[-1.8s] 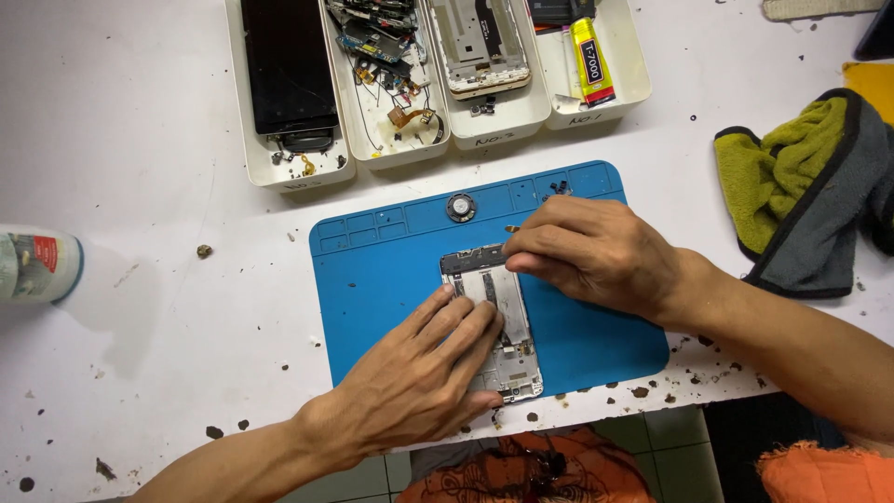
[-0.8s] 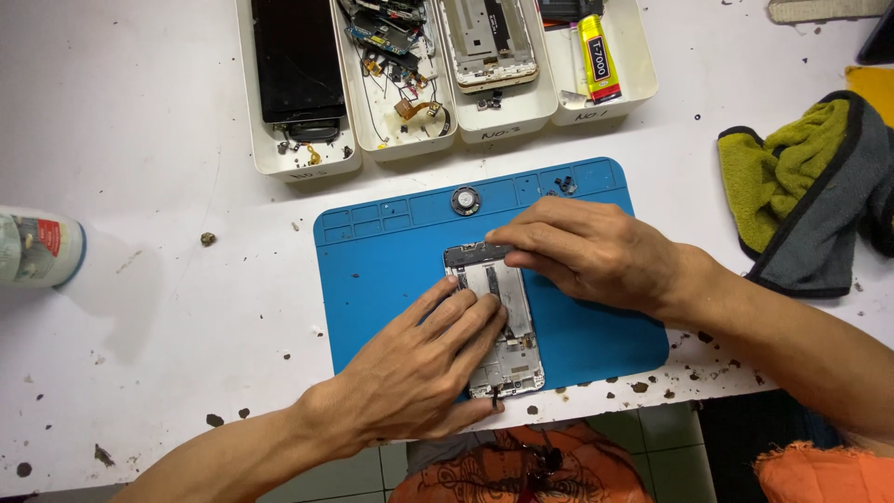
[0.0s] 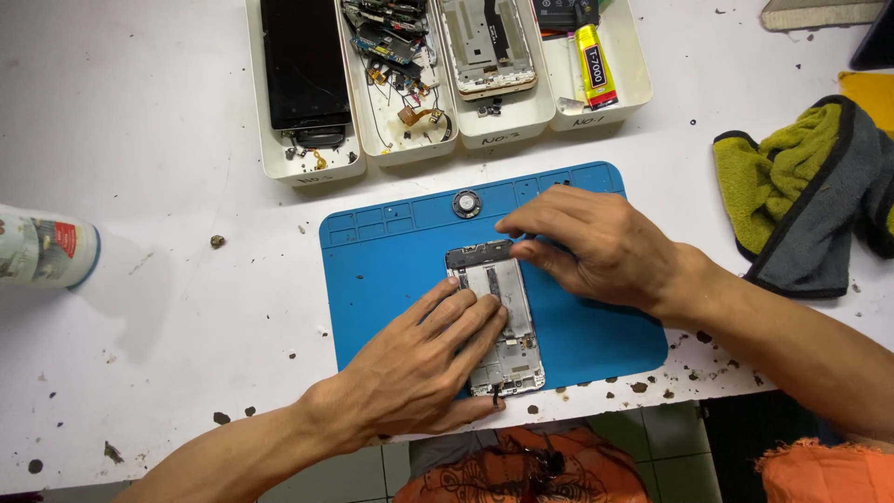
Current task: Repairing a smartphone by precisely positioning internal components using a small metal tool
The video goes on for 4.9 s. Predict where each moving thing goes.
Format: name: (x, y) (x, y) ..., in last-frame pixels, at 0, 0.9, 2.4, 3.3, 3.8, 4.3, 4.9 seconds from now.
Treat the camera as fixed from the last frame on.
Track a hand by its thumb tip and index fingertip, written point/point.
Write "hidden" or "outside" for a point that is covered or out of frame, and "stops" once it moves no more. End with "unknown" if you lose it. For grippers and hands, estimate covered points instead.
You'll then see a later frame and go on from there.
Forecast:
left hand: (506, 410)/(504, 315) (506, 410)/(506, 327) (508, 407)/(520, 354) (508, 404)/(517, 362) (507, 402)/(517, 354) (506, 402)/(522, 363) (508, 402)/(522, 363)
right hand: (513, 253)/(503, 230) (513, 237)/(553, 244) (518, 257)/(539, 247) (514, 251)/(516, 244) (512, 242)/(517, 236) (511, 246)/(494, 232) (522, 236)/(500, 203)

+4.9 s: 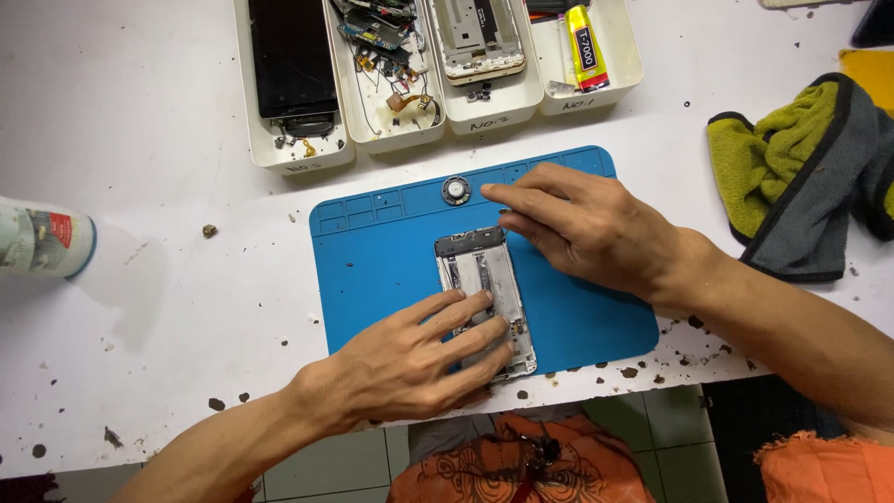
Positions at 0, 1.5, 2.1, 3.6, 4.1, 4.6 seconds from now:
left hand: (496, 388)/(510, 349) (511, 235)/(491, 190) (508, 238)/(495, 187) (505, 395)/(514, 328) stops
right hand: (508, 221)/(485, 189) (508, 230)/(492, 208) (503, 240)/(491, 192) (504, 239)/(487, 217) (506, 236)/(489, 209) (507, 235)/(484, 208)

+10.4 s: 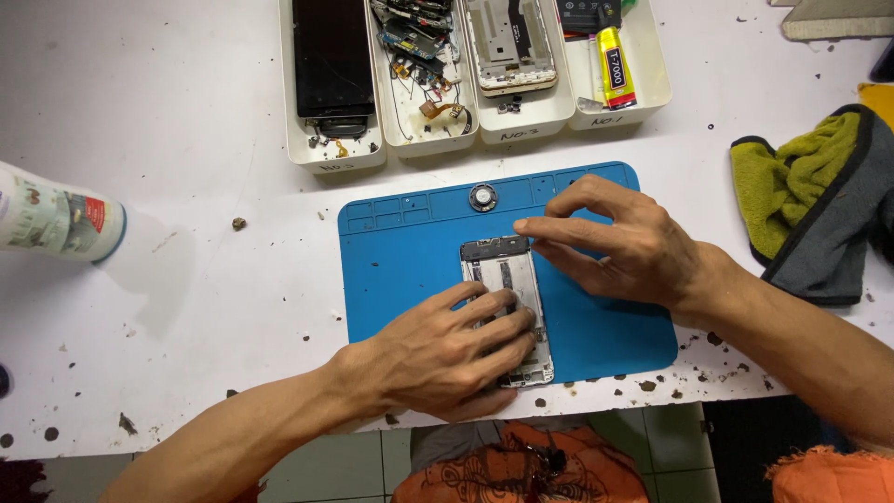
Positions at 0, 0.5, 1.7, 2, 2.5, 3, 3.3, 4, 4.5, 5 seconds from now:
small black precision screwdriver: hidden hidden (544, 232) (543, 232) (540, 235) (542, 235) (541, 239) (544, 232) (547, 219) (529, 212)
left hand: (521, 393)/(531, 337) (521, 426)/(527, 341) (523, 412)/(528, 340) (523, 412)/(528, 340) (524, 410)/(526, 341) (526, 411)/(529, 340) (525, 411)/(527, 340) (525, 410)/(528, 340) (522, 406)/(525, 338) (524, 400)/(541, 332)
right hand: (537, 240)/(521, 223) (532, 245)/(518, 228) (537, 236)/(525, 212) (543, 236)/(527, 203) (536, 237)/(523, 219) (541, 236)/(525, 218) (538, 245)/(526, 227) (543, 235)/(525, 219) (547, 221)/(543, 204) (534, 223)/(530, 205)

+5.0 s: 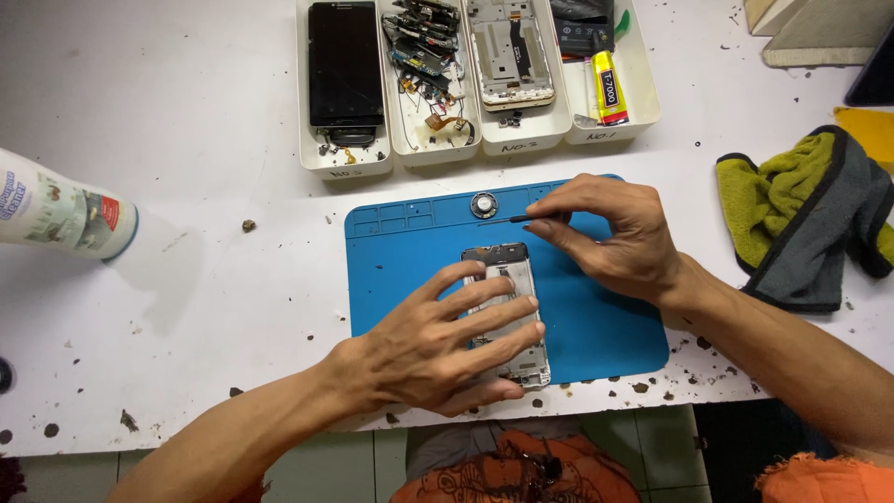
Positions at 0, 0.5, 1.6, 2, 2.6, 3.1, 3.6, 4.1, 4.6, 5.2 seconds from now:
small black precision screwdriver: (528, 218) (485, 214) (515, 200) (527, 192) (518, 203) (528, 201) (525, 198) (566, 219) (554, 231) (552, 223)
left hand: (523, 395)/(539, 330) (354, 197)/(394, 176) (378, 218)/(424, 207) (414, 228)/(466, 206) (435, 237)/(487, 216) (430, 239)/(484, 215) (433, 243)/(483, 215) (430, 237)/(482, 214) (474, 312)/(508, 278) (495, 377)/(520, 290)
right hand: (533, 228)/(529, 211) (504, 227)/(492, 209) (532, 214)/(523, 190) (547, 192)/(536, 180) (532, 218)/(529, 200) (545, 214)/(539, 196) (537, 211)/(533, 194) (564, 212)/(584, 210) (542, 235)/(544, 226) (550, 214)/(553, 208)

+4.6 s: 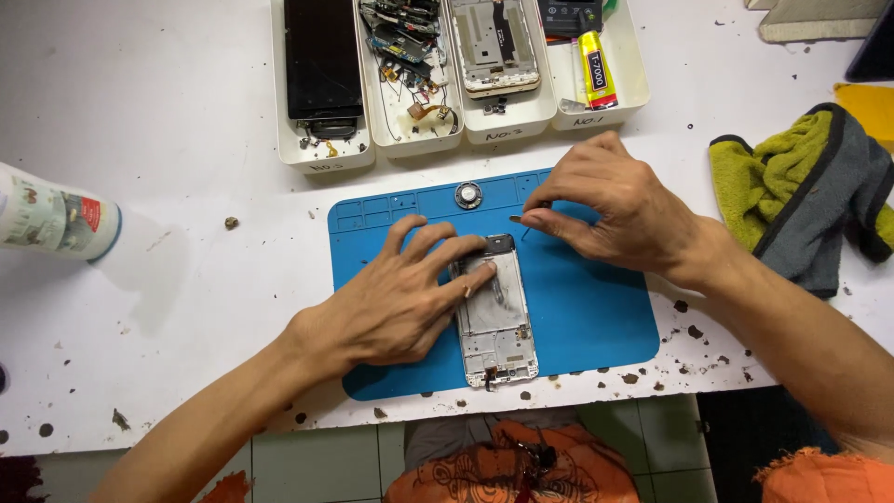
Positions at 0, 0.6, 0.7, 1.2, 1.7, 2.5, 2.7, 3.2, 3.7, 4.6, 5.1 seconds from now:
left hand: (459, 305)/(493, 271) (481, 371)/(505, 282) stops
right hand: (527, 226)/(529, 216) (533, 204)/(537, 197) (530, 207)/(535, 198) (523, 215)/(527, 202) (517, 220)/(527, 207) (507, 229)/(514, 222) (513, 233)/(507, 221) (515, 222)/(498, 194) (514, 228)/(491, 196) (511, 236)/(485, 191) (512, 227)/(484, 191)

